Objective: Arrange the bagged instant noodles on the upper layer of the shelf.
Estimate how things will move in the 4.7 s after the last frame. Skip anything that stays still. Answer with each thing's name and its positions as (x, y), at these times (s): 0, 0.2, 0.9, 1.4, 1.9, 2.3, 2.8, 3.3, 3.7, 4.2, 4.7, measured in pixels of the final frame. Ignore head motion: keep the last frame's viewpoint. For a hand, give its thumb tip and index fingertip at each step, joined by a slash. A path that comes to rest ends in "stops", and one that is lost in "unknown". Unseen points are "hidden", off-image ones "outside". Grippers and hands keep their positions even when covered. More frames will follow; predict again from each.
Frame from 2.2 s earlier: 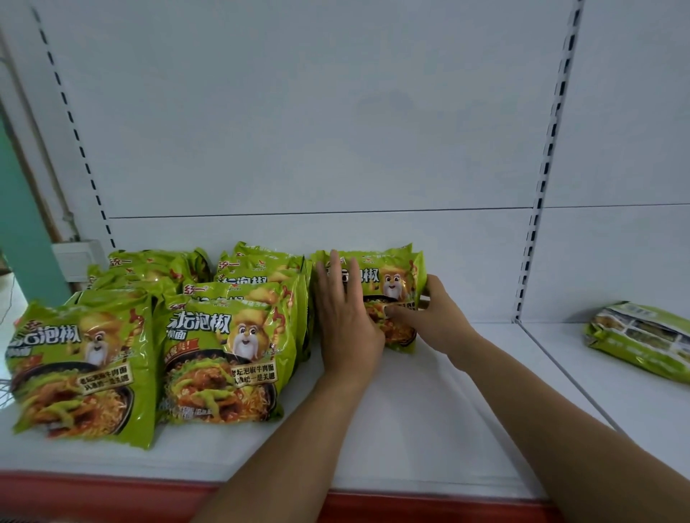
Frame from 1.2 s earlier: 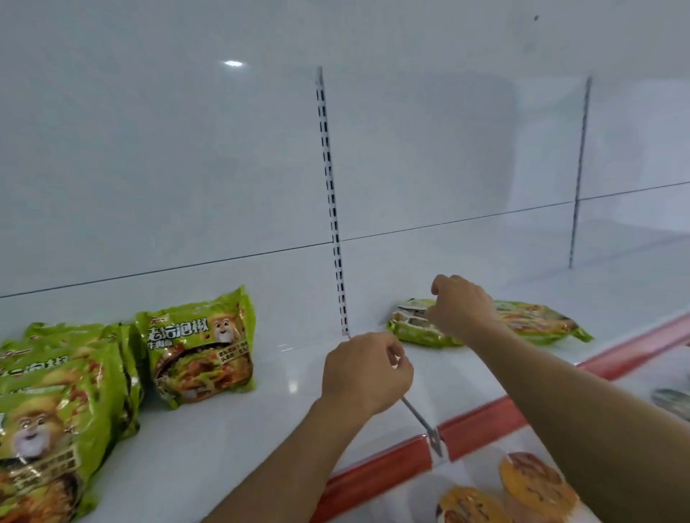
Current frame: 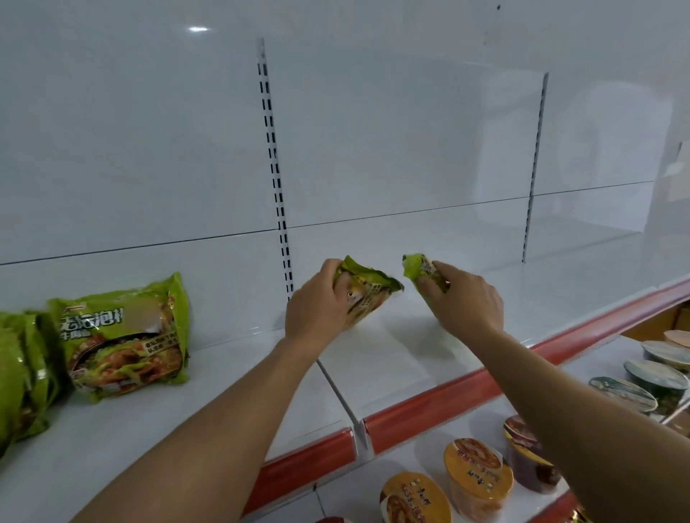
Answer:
green noodle bag: (364, 291) (327, 299) (233, 341) (242, 331) (235, 313) (218, 294) (214, 295) hidden hidden hidden hidden
green noodle bag: (424, 272) (390, 274) (317, 325) (292, 341) (289, 339) (321, 290) (274, 299) (205, 307) (152, 350) (137, 374) (115, 370)
left hand: (344, 269)/(343, 264) (297, 250)/(297, 236) (228, 336)/(212, 276) (236, 309)/(221, 279) (229, 316)/(226, 309) (195, 298)/(189, 288) (207, 300)/(212, 294) (199, 327)/(174, 303) (107, 381)/(98, 325) (92, 375)/(68, 308) (93, 400)/(77, 318)
right hand: (423, 273)/(430, 284) (392, 273)/(400, 284) (319, 274)/(331, 291) (311, 294)/(309, 301) (303, 329)/(319, 310) (346, 300)/(348, 300) (280, 308)/(278, 334) (201, 321)/(207, 369) (167, 323)/(230, 301) (131, 358)/(165, 326) (106, 332)/(139, 306)

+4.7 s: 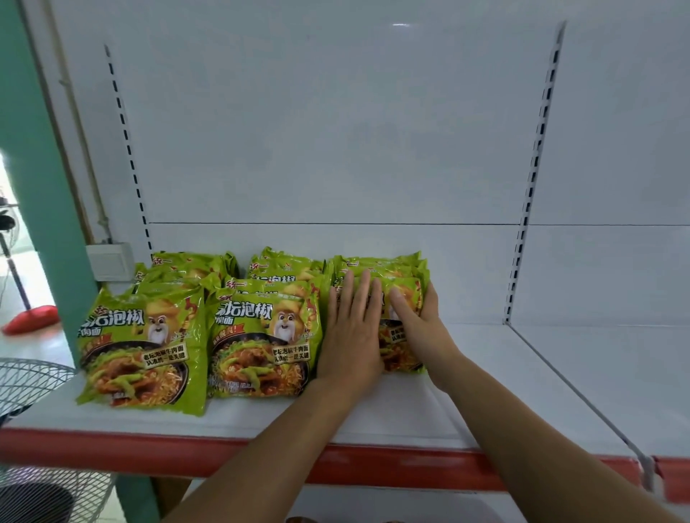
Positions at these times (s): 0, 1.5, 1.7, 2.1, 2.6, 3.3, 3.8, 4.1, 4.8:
green noodle bag: (386, 321) (363, 326) stops
green noodle bag: (146, 350) (146, 350) (146, 350) (189, 338) (180, 336) (189, 341) (175, 341) (169, 345) (159, 336)
green noodle bag: (262, 343) (262, 343) (262, 343) (243, 342) (263, 338) (260, 339) (280, 342) (264, 347) (243, 340)
left hand: (368, 339)/(377, 273) (347, 359)/(354, 346) (263, 358)/(264, 317) (160, 367)/(96, 287) (148, 359)/(104, 287) (166, 361)/(113, 278) (152, 358)/(121, 283) (155, 403)/(133, 288) (153, 397)/(149, 290)
right hand: (393, 289)/(412, 274) (412, 295)/(415, 287) (331, 294)/(339, 277) (188, 346)/(217, 288) (228, 350)/(245, 293) (216, 302)/(244, 264) (219, 300)/(247, 284) (217, 323)/(232, 280) (193, 345)/(228, 291)

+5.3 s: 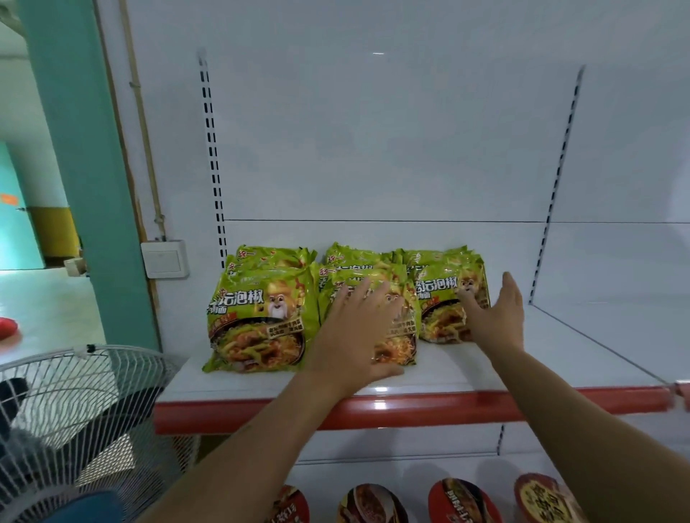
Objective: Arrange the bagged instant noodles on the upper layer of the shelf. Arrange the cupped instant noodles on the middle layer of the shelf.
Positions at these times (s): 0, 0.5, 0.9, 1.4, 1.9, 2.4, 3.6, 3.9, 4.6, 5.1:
green noodle bag: (261, 321) (261, 321) (260, 324) (265, 320) (269, 315) (262, 340) stops
green noodle bag: (369, 318) (369, 311) (373, 316) (363, 315) (364, 314) (369, 340) stops
red noodle cup: (287, 506) (287, 506) (287, 506) (287, 506) (287, 506) (287, 506) (287, 506) outside outside outside
purple noodle cup: (372, 505) (372, 505) (372, 505) (372, 505) (372, 505) (372, 505) (372, 505) outside (323, 480) (325, 482)
left hand: (407, 367)/(399, 293) (401, 363)/(392, 303) (342, 349)/(318, 277) (278, 366)/(264, 279) (286, 349)/(263, 276) (357, 379)/(354, 399) outside/(261, 513) outside outside outside/(270, 521)
right hand: (463, 287)/(506, 270) (444, 308)/(470, 286) (420, 303)/(441, 264) (358, 346)/(366, 298) (368, 337)/(375, 300) (426, 330)/(432, 330) (365, 507)/(391, 513) outside (329, 496)/(351, 480) (327, 491)/(318, 511)

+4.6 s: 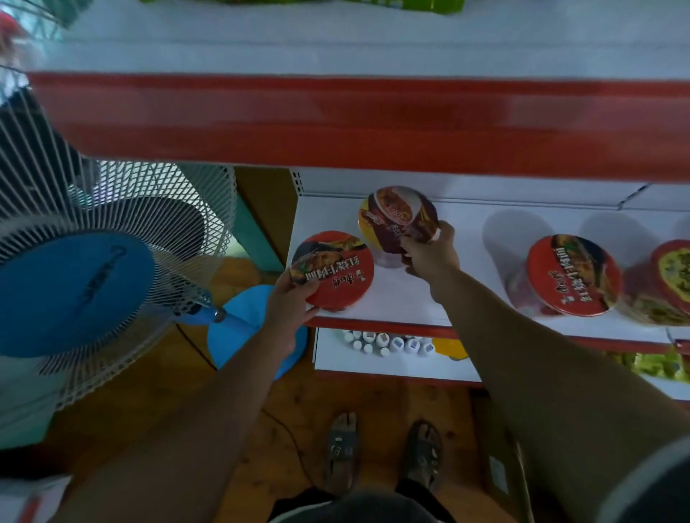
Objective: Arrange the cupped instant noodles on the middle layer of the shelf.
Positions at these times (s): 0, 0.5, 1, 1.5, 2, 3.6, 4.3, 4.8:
red noodle cup: (332, 271) (367, 270) (523, 246) (600, 244) (582, 240) hidden hidden (537, 249)
red noodle cup: (566, 276) (566, 276) (566, 276) (566, 276) (540, 298) hidden hidden (502, 303)
left hand: (316, 280)/(308, 265) (335, 266)/(337, 260) (510, 239)/(505, 232) (606, 240)/(581, 225) (577, 235)/(554, 229) unknown
right hand: (405, 240)/(431, 225) (412, 244)/(394, 257) (629, 223)/(565, 232) (639, 286)/(632, 284) (606, 284)/(598, 281) unknown

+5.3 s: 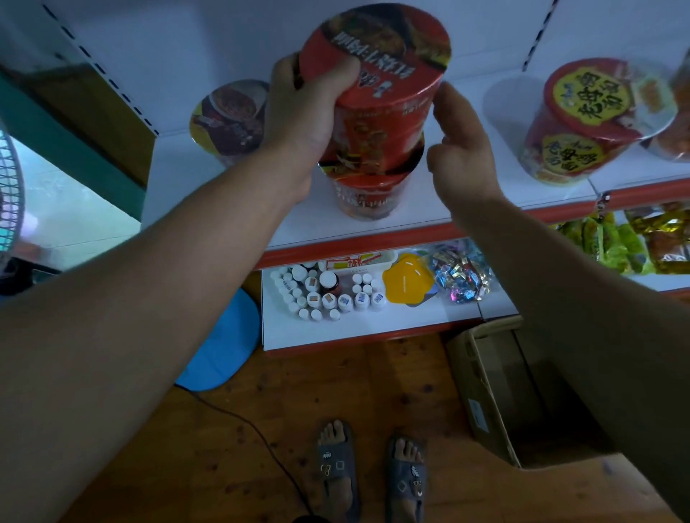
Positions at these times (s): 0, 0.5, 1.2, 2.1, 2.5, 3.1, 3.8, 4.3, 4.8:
red noodle cup: (375, 84) (377, 80) (360, 82) (357, 85) (349, 83) (356, 83) (284, 82) (189, 93) (165, 89)
purple noodle cup: (231, 122) (231, 122) (231, 122) (231, 122) (231, 122) (231, 122) (129, 177) (93, 232) (295, 209)
red noodle cup: (371, 188) (371, 188) (371, 188) (357, 190) (356, 188) (357, 185) (300, 181) (227, 185) (231, 182)
left hand: (356, 62)/(338, 70) (312, 42)/(337, 81) (277, 70)/(305, 88) (325, 144)/(338, 130) (329, 197)/(333, 136) (225, 136)/(201, 172) (116, 200)/(126, 199) (71, 269)/(77, 250) (259, 236)/(257, 210)
right hand: (436, 165)/(436, 97) (435, 155)/(421, 93) (415, 154)/(405, 105) (384, 159)/(401, 126) (353, 155)/(390, 107) (386, 154)/(386, 148) (323, 155)/(317, 149) (235, 156)/(252, 159) (315, 193)/(323, 180)

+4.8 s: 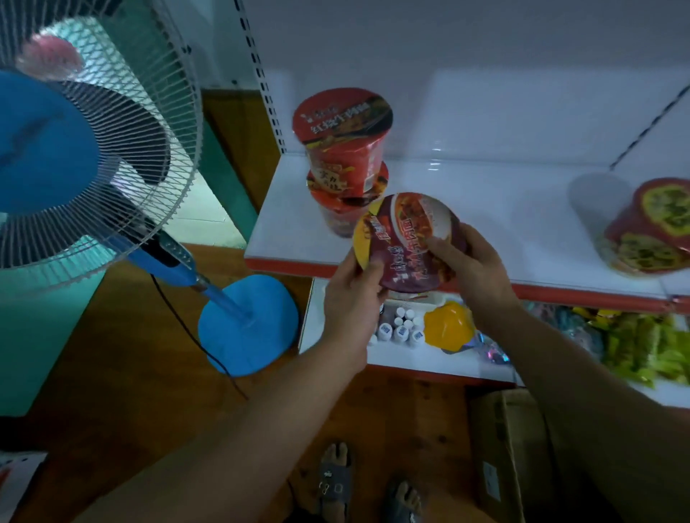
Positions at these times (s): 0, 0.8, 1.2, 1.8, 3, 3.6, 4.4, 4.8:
red noodle cup: (343, 138) (343, 138) (336, 154) (338, 154) (325, 141) (331, 141) (339, 143) (323, 147)
purple noodle cup: (409, 244) (490, 208) stops
left hand: (380, 258)/(383, 238) (326, 187)/(327, 198) (315, 193)/(323, 186) (313, 194)/(308, 179) (342, 195)/(304, 151) (339, 219)/(304, 170) (347, 219)/(307, 178) (343, 220)/(308, 179)
right hand: (429, 236)/(433, 226) (528, 170)/(540, 144) (329, 198)/(386, 151) (325, 189)/(376, 147) (369, 206)/(377, 166) (357, 198)/(373, 165) (319, 188)/(379, 150) (339, 197)/(367, 167)

